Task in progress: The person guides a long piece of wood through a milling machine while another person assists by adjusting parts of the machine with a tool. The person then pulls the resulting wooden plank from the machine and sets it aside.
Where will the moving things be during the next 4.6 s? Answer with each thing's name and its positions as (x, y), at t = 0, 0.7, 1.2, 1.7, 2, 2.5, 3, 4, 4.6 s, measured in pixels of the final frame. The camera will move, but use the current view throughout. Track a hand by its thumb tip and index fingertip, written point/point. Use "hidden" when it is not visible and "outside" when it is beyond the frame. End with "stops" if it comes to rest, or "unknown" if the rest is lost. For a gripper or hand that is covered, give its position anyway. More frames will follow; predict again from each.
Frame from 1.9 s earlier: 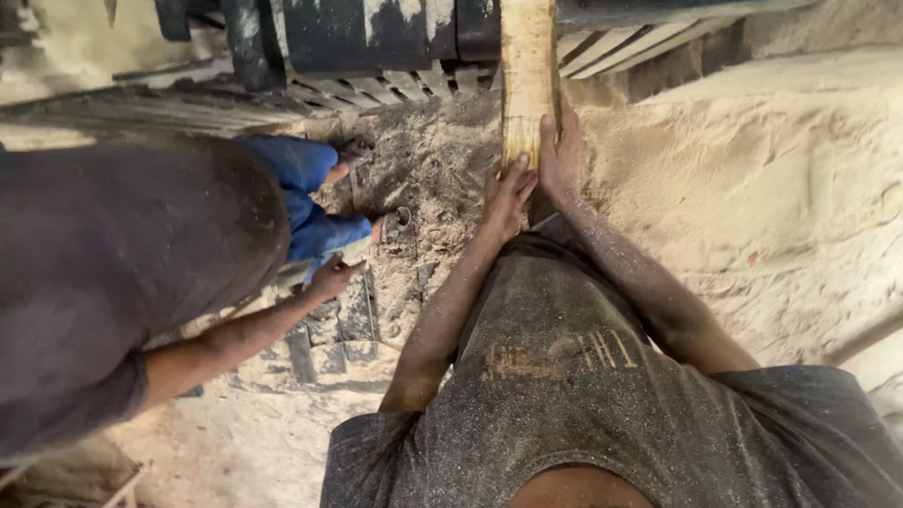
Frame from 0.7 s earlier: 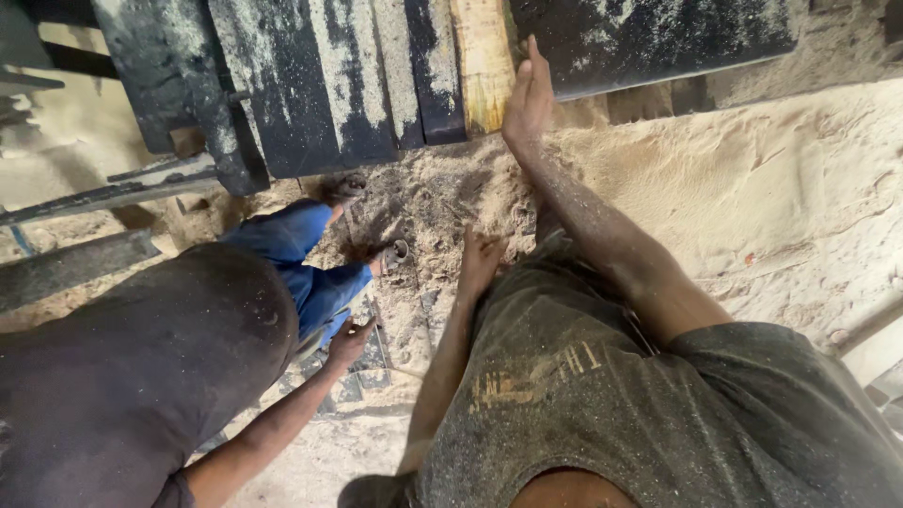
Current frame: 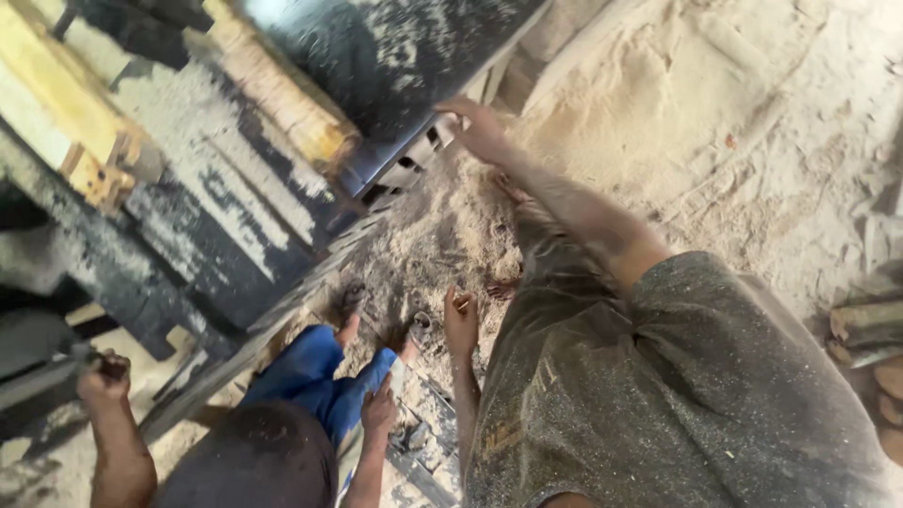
thick bark-edged timber: hidden hidden (493, 72) (471, 206) (447, 215) (452, 240) (418, 260) (435, 282) (443, 284)
left hand: (472, 298)/(450, 284) (464, 297)/(450, 287) (459, 160)/(469, 146) (502, 308)/(486, 287) (463, 277)/(445, 259) (498, 335)/(485, 322) (460, 339)/(448, 322) (485, 357)/(472, 335) (490, 359)/(473, 340)
right hand: (449, 121)/(443, 107) outside (508, 116)/(530, 90) (513, 270)/(514, 245) (455, 239)/(468, 199) (473, 297)/(479, 248) (445, 306)/(458, 254) (464, 331)/(472, 275) (474, 327)/(478, 278)

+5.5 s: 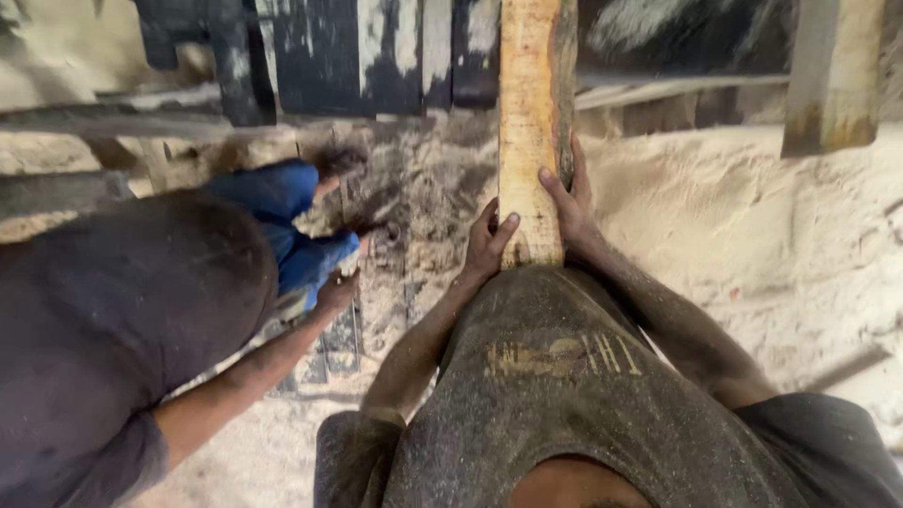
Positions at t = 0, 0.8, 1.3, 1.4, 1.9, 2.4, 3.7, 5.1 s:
pale yellow-tipped timber: (835, 73) (835, 73) (835, 73) (835, 73) (835, 73) (835, 73) (632, 58) (626, 1)
thick bark-edged timber: (536, 130) (530, 148) (510, 120) (509, 103) outside outside hidden outside
left hand: (515, 217)/(510, 195) (530, 201)/(507, 193) (539, 193)/(529, 173) (542, 180)/(528, 163) (537, 106)/(526, 99) (471, 183)/(443, 158) (580, 160)/(550, 143) (579, 201)/(558, 180)
right hand: (544, 174)/(571, 136) (557, 168)/(573, 140) (572, 152)/(578, 127) (578, 136)/(581, 111) outside outside (575, 109)/(623, 86) (565, 151)/(602, 115)

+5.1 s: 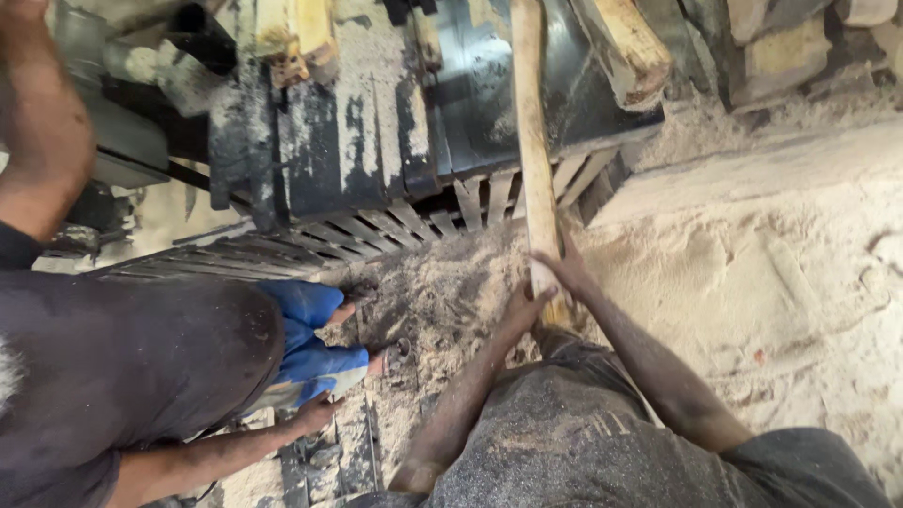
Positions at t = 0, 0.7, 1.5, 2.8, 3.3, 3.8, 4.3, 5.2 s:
pale yellow-tipped timber: (536, 155) (538, 163) (535, 151) (518, 328) (523, 330) (513, 298) (496, 266) (510, 251)
left hand: (555, 289)/(541, 277) (451, 180)/(430, 178) (553, 261)/(540, 255) (536, 425)/(532, 409) (540, 427)/(531, 404) (526, 387)/(520, 365) (505, 324)/(496, 316) (517, 337)/(507, 317)
right hand: (535, 254)/(561, 223) (603, 114)/(616, 70) (538, 240)/(561, 211) (522, 397)/(547, 360) (524, 402)/(554, 362) (511, 359)/(542, 324) (496, 306)/(528, 282) (540, 289)/(540, 269)

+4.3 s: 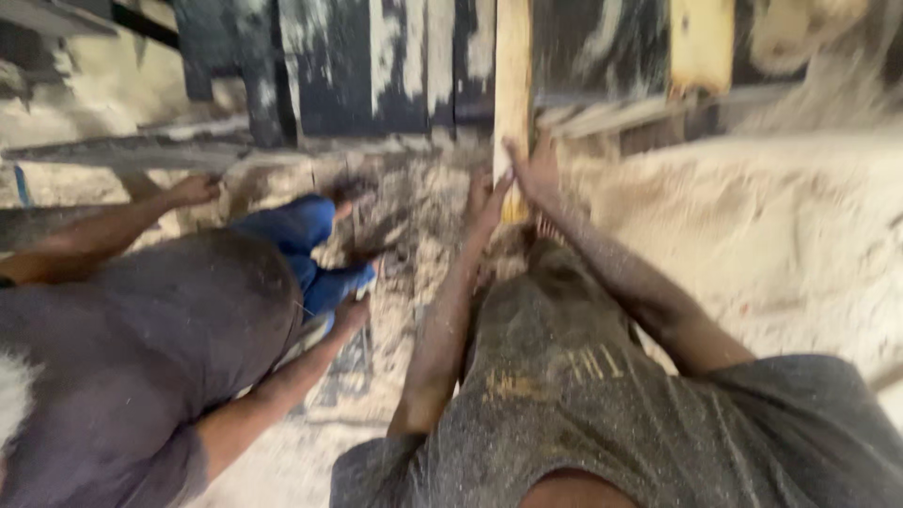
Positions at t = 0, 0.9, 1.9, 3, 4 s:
pale yellow-tipped timber: (514, 99) (537, 74) outside hidden hidden
thin flat wooden board: (701, 47) (701, 47) (701, 47) (544, 156) (504, 143)
left hand: (512, 172)/(501, 166) (524, 187)/(517, 162) (510, 29)/(501, 20) (554, 273)/(518, 226) (513, 256)/(493, 219)
right hand: (506, 147)/(546, 127) (566, 127)/(567, 106) outside (519, 194)/(548, 151) (493, 147)/(510, 105)

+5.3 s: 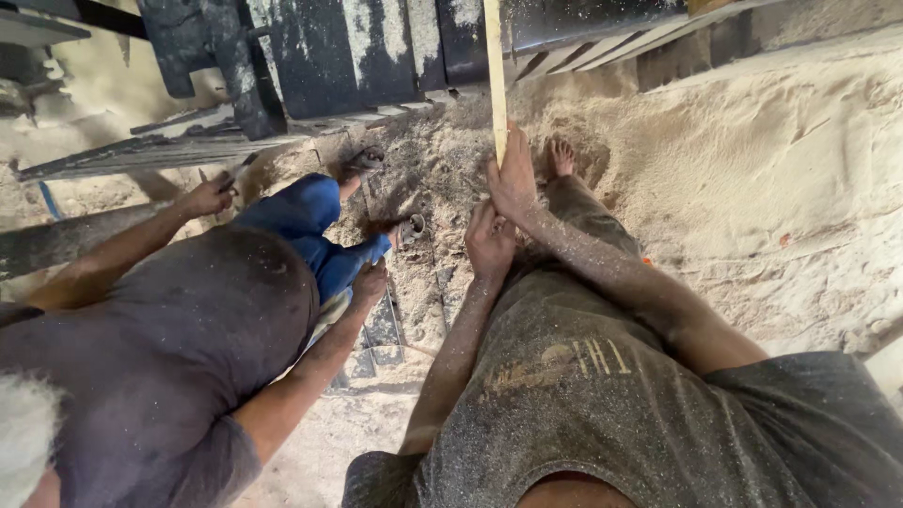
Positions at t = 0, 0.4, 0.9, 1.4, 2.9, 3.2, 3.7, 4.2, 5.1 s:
pale yellow-tipped timber: (713, 6) (713, 6) (713, 6) outside (509, 193) (506, 186) (507, 179) (506, 167) (553, 2)
thin flat wooden board: (495, 78) (492, 43) outside outside hidden hidden hidden hidden hidden
left hand: (512, 212)/(505, 197) (510, 158)/(504, 148) (498, 71)/(482, 50) outside/(439, 10) (526, 286)/(504, 274) (525, 289)/(515, 281) (531, 289)/(518, 276) (528, 274)/(516, 262) (572, 231)/(558, 214)
right hand: (491, 152)/(508, 119) (487, 95)/(508, 67) (480, 12)/outside outside (498, 249)/(528, 188) (502, 255)/(528, 198) (505, 253)/(532, 197) (502, 237)/(533, 182) (517, 202)/(555, 147)

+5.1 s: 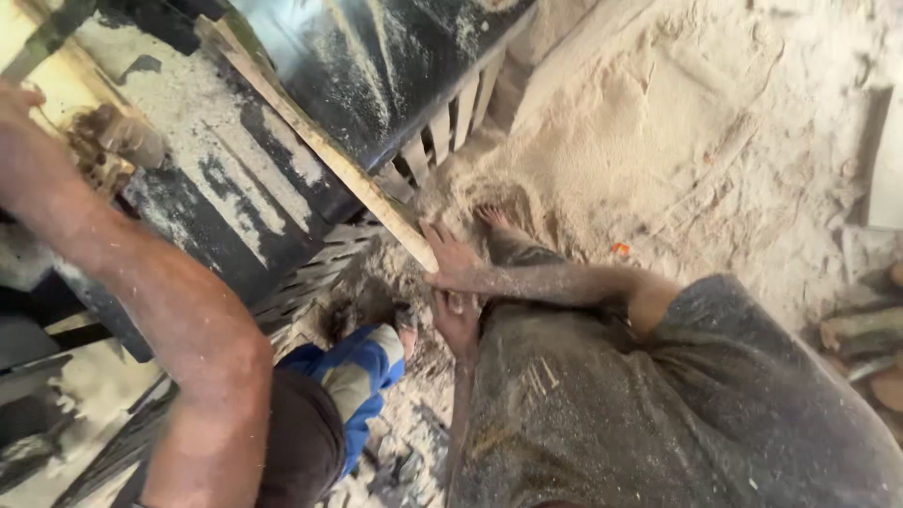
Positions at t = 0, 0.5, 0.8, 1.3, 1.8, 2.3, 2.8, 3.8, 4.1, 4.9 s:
pale yellow-tipped timber: (332, 155) (356, 175) (391, 230) (354, 241) (320, 211) (309, 198) (289, 199) hidden hidden hidden
thick bark-edged timber: (462, 53) (462, 53) (462, 53) (462, 53) (462, 53) (462, 53) (462, 143) (462, 299) (467, 310) (437, 317)
left hand: (466, 276)/(454, 270) (480, 301)/(465, 288) (474, 314)/(457, 301) (432, 306)/(415, 304) (363, 240)/(343, 234) (330, 212)/(304, 205) (430, 239)/(423, 239) (499, 362)/(482, 344) (543, 412)/(517, 389) (498, 398)/(495, 380)
right hand: (429, 281)/(428, 225) (449, 280)/(451, 228) (442, 290)/(445, 242) (389, 281)/(397, 236) (332, 184)/(341, 158) (412, 124)/(417, 101) unknown

